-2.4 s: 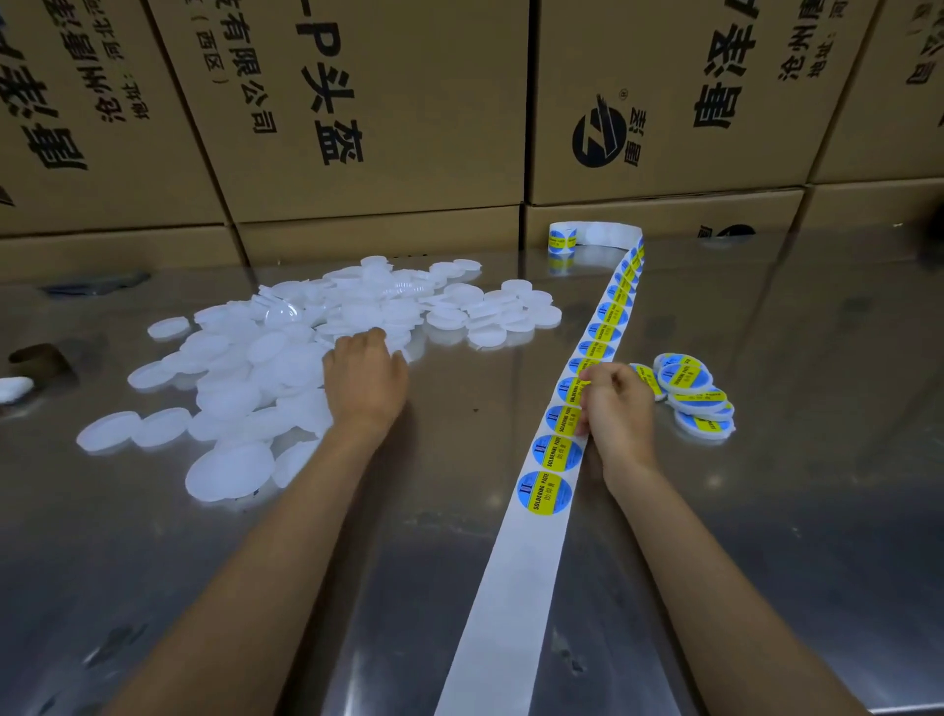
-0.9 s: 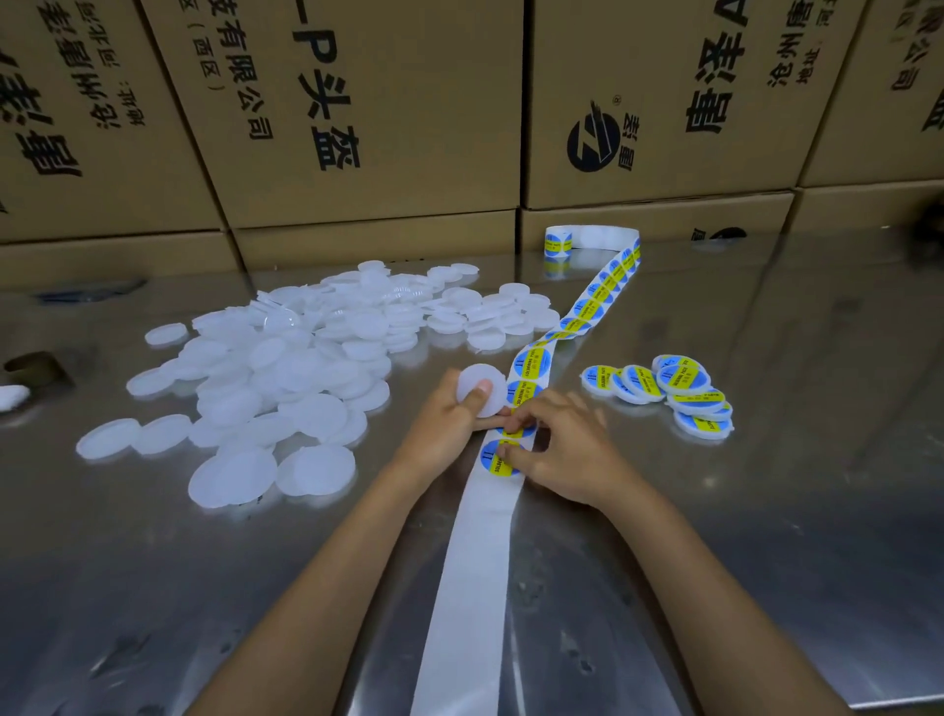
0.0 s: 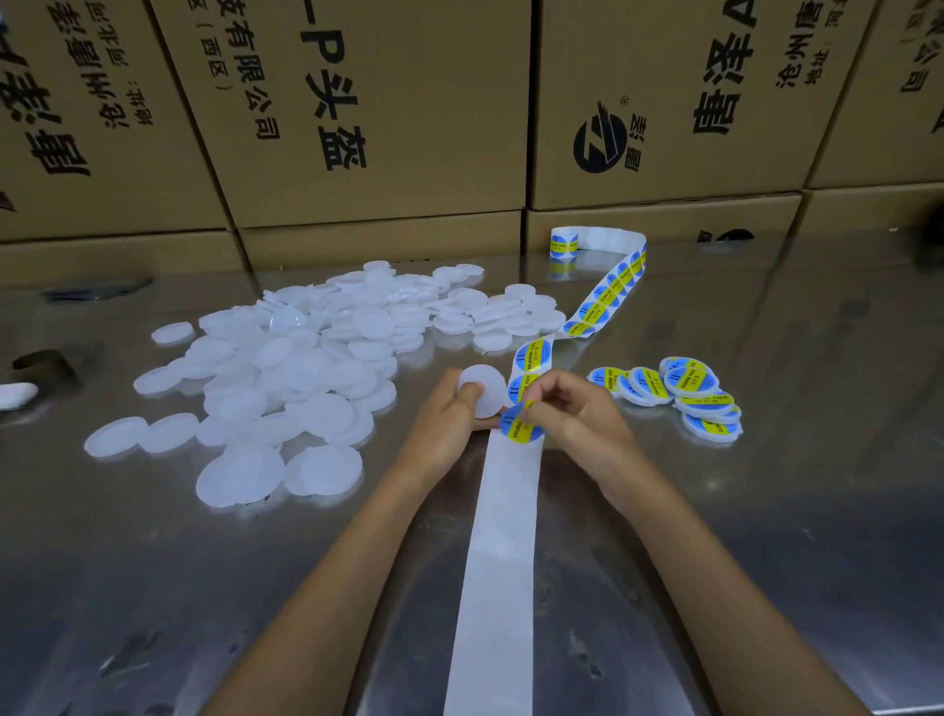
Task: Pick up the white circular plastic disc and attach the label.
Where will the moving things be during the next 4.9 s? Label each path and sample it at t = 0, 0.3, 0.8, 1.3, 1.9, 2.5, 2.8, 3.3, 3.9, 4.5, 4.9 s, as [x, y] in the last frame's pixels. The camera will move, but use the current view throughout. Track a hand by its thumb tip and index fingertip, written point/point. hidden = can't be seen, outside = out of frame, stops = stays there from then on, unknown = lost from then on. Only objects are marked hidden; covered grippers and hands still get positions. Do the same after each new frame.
long strip of blue and yellow labels: [519, 413] [579, 435] stops
white plastic disc: [481, 390] [488, 383] [506, 398] [524, 403] [520, 391] [520, 394] [511, 403] [520, 403] [519, 407] [509, 405] [566, 359]
round blue and yellow label: [521, 424] [540, 398] [533, 396] [528, 401] hidden hidden hidden hidden hidden hidden hidden
left hand: [472, 386]/[483, 381] [485, 383]/[496, 369] [488, 380]/[513, 369] [503, 389]/[528, 370] [500, 384]/[527, 365] [516, 399]/[509, 371] [505, 381]/[494, 383] [528, 410]/[520, 371] [526, 410]/[525, 367] [503, 382]/[515, 371] [504, 378]/[500, 347]
right hand: [524, 415]/[526, 409] [535, 395]/[543, 384] [524, 399]/[536, 383] [516, 404]/[531, 387] [501, 403]/[552, 408] [544, 372]/[563, 417] [504, 399]/[555, 430] [542, 378]/[545, 410] [541, 387]/[553, 424] [508, 406]/[554, 435] [572, 362]/[575, 408]

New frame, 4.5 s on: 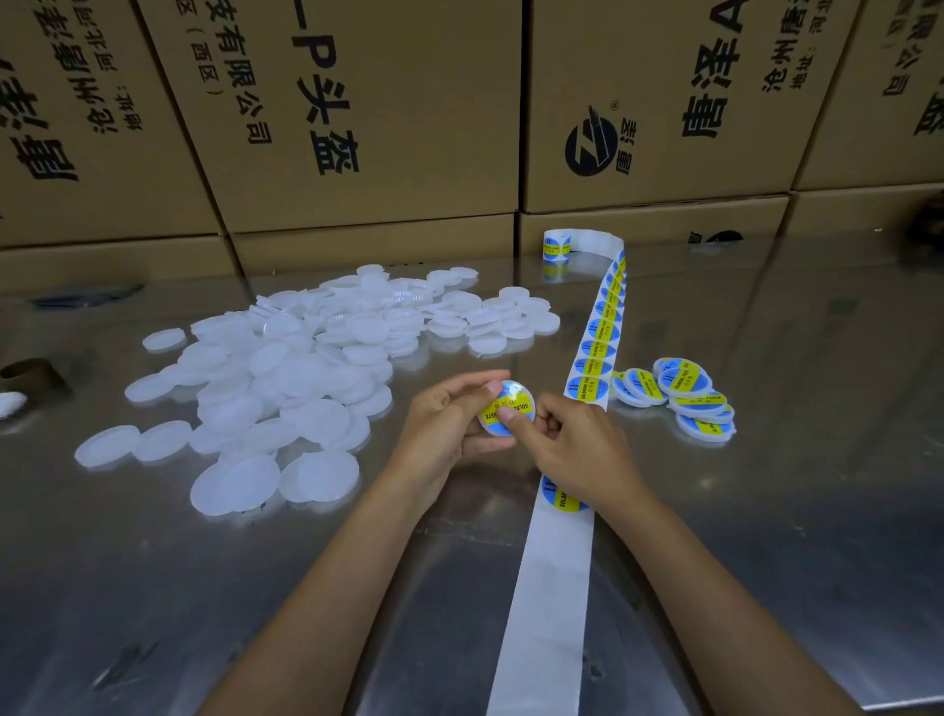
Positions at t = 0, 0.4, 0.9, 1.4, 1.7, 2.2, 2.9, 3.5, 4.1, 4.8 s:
long strip of blue and yellow labels: [575, 435] [575, 435] [575, 435] [575, 435] [575, 435] [559, 422] [528, 427] [518, 426] [553, 438] [553, 438]
white plastic disc: [506, 407] [562, 362] [672, 364] stops
white plastic disc: [487, 344] [487, 344] [487, 344] [491, 344] [484, 346] [469, 368] [504, 388] [494, 390] [521, 389] [535, 390]
round blue and yellow label: [566, 492] [566, 492] [566, 492] [566, 492] [566, 492] [566, 492] [529, 473] [526, 417] [544, 386] [538, 390]
left hand: [500, 385]/[511, 374] [501, 381]/[496, 351] [463, 396]/[480, 381] [491, 351]/[476, 343] [483, 342]/[480, 349] [459, 377]/[455, 354] [495, 383]/[494, 384] [485, 389]/[488, 391] [498, 385]/[520, 362] [505, 389]/[527, 360]
right hand: [505, 409]/[551, 437] [567, 364]/[572, 410] [634, 377]/[614, 379] [618, 386]/[604, 380] [615, 389]/[600, 383] [549, 433]/[547, 433] [526, 468]/[517, 434] [532, 418]/[534, 407] [534, 390]/[552, 373] [525, 395]/[545, 369]

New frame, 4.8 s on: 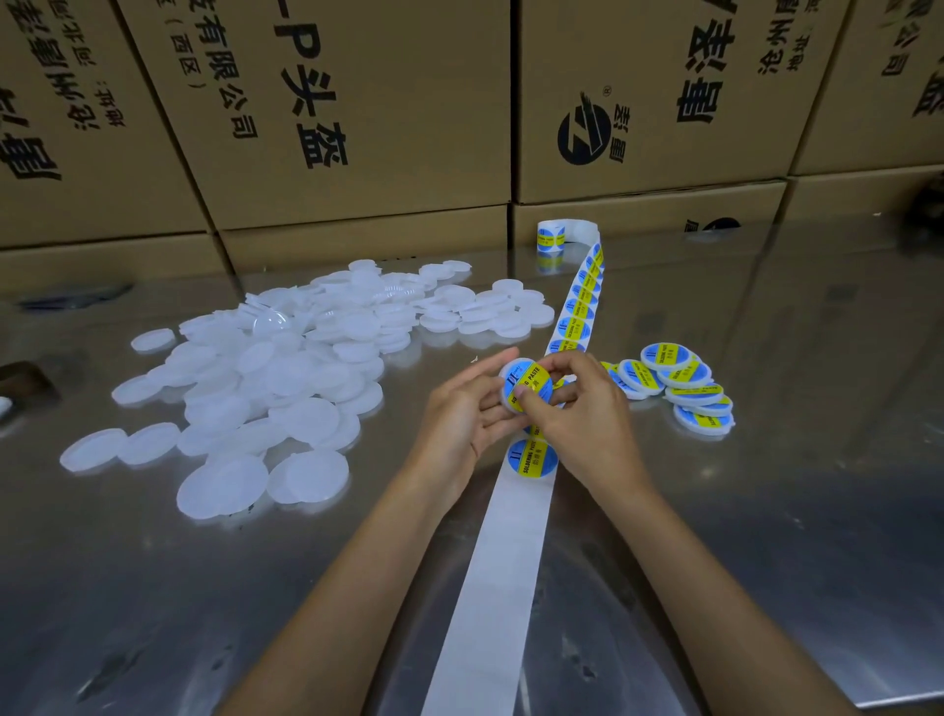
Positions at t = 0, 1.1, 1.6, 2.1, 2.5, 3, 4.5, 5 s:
white plastic disc: [525, 385] [521, 383] [510, 394] [524, 391] [506, 379] [617, 344] [672, 370] [672, 370]
white plastic disc: [537, 314] [537, 314] [537, 314] [537, 314] [537, 314] [537, 314] [548, 315] [491, 366]
left hand: [496, 384]/[518, 354] [517, 386]/[522, 367] [508, 375]/[500, 369] [529, 402]/[521, 358] [494, 356]/[476, 369] [507, 389]/[503, 347] [551, 322]/[543, 307] [498, 372]/[494, 344]
right hand: [516, 390]/[536, 363] [535, 360]/[549, 414] [514, 383]/[555, 418] [547, 362]/[538, 407] [510, 383]/[543, 433] [623, 350]/[599, 383] [596, 359]/[587, 382] [558, 388]/[558, 396]

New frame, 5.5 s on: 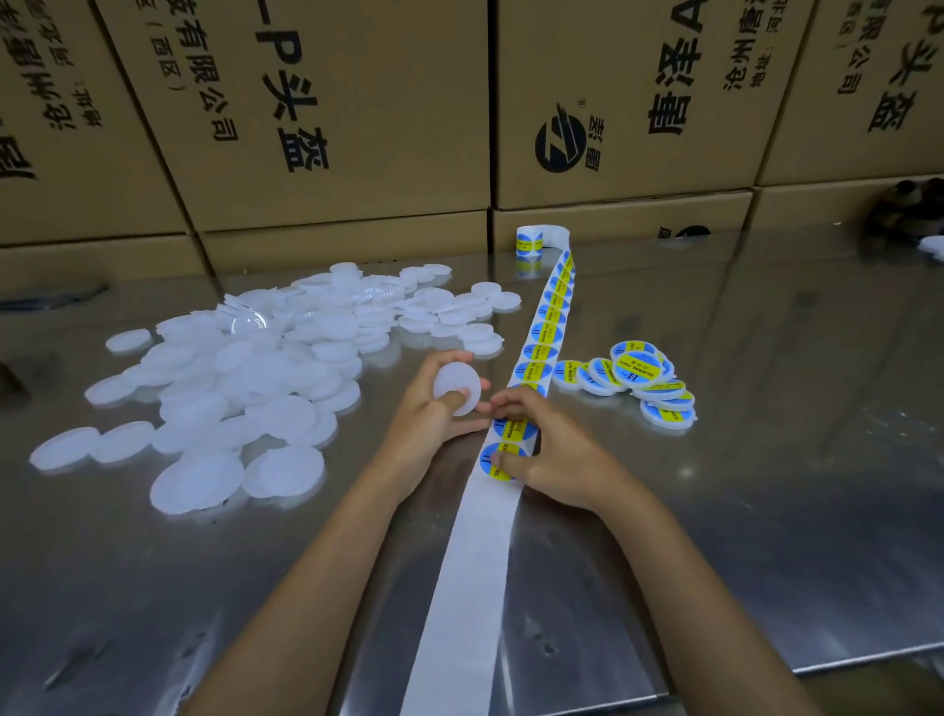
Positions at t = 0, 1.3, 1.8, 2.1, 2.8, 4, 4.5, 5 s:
white plastic disc: [456, 388] [493, 394] [509, 396] [505, 390] [521, 403] [497, 401] [508, 395] [640, 398]
round blue and yellow label: [503, 461] [516, 395] [512, 396] hidden hidden hidden hidden hidden
left hand: [461, 394]/[474, 360] [465, 354]/[513, 366] [479, 356]/[527, 366] [480, 355]/[524, 360] [490, 361]/[536, 377] [483, 366]/[520, 378] [503, 388]/[511, 355] [456, 392]/[476, 372]
right hand: [493, 457]/[489, 407] [506, 398]/[525, 380] [500, 398]/[520, 383] [496, 396]/[553, 346] [498, 388]/[544, 389] [489, 409]/[519, 399] [520, 385]/[533, 419] [615, 384]/[603, 380]

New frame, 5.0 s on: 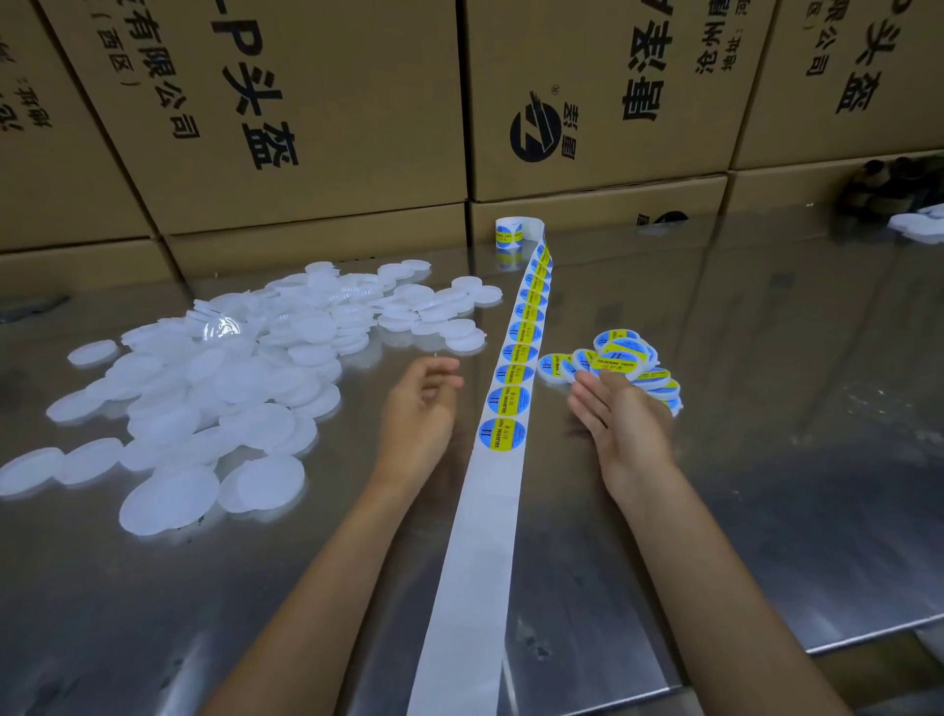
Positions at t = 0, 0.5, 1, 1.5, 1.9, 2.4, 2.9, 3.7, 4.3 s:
white plastic disc: [457, 328] [457, 328] [453, 318] [453, 351] [461, 383] [458, 382] [480, 385] [510, 396] [514, 395]
round blue and yellow label: [501, 434] [501, 434] [501, 434] [499, 439] [500, 443] [508, 401] [523, 390] [512, 394] hidden
left hand: [440, 391]/[459, 370] [446, 322]/[438, 343] [456, 316]/[444, 318] [450, 349]/[461, 352] [455, 380]/[465, 383] [455, 381]/[460, 381] [467, 385]/[479, 353] [488, 390]/[515, 361] [490, 389]/[518, 365]
right hand: [600, 376]/[587, 372] [578, 375]/[597, 348] [542, 385]/[536, 375] [498, 431]/[499, 404] [496, 438]/[499, 418] [506, 405]/[515, 390] [513, 389]/[527, 372] [502, 396]/[517, 367] [531, 365]/[537, 398]

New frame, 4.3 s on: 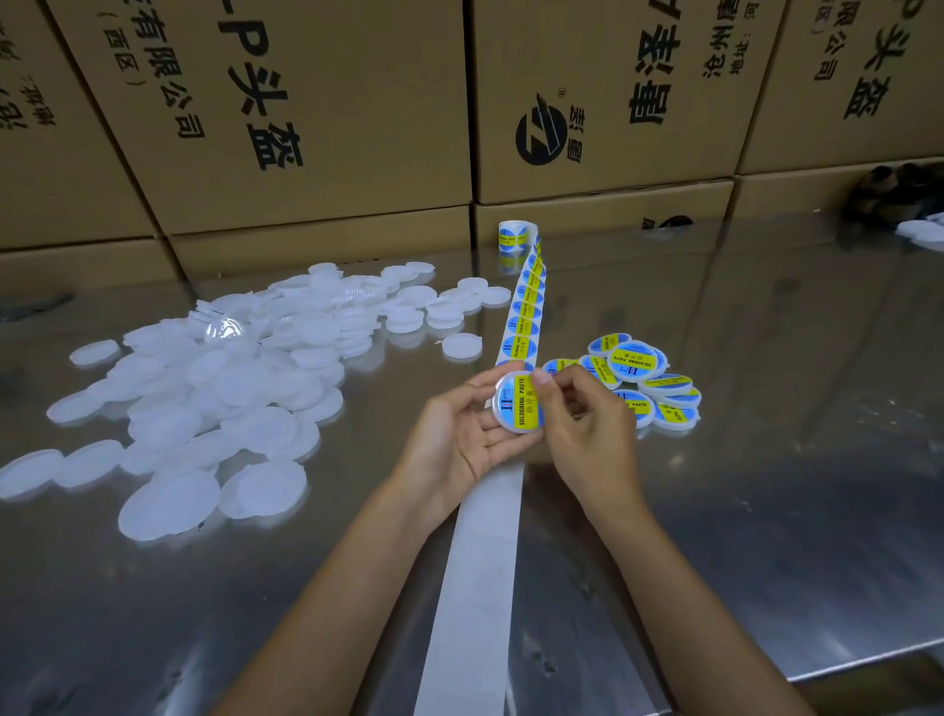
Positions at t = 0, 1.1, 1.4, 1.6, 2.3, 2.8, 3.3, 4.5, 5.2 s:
long strip of blue and yellow labels: [501, 469] [501, 469] [501, 469] [501, 469] [501, 469] [501, 469] [513, 425] [504, 432] [502, 455]
white plastic disc: [519, 402] [509, 389] [517, 398] [501, 404] [608, 387] [599, 396] [590, 405] hidden hidden
white plastic disc: [462, 345] [462, 345] [462, 345] [462, 345] [462, 345] [463, 344] [431, 339] [481, 397] [520, 394]
round blue and yellow label: [511, 413] [511, 413] [511, 413] [511, 413] [511, 413] [511, 413] [506, 423] [524, 389] [526, 392]
left hand: [495, 395]/[524, 371] [493, 381]/[514, 357] [517, 401]/[518, 370] [513, 392]/[492, 380] [435, 398]/[449, 374] [466, 355]/[462, 339] [410, 329]/[419, 328] [464, 404]/[478, 391] [497, 391]/[516, 386]
right hand: [537, 371]/[543, 405] [510, 387]/[520, 392] [545, 378]/[540, 403] [513, 384]/[512, 397] [589, 381]/[576, 391] [554, 385]/[546, 392] [514, 422]/[506, 390] [519, 400]/[539, 389] [518, 398]/[550, 383]

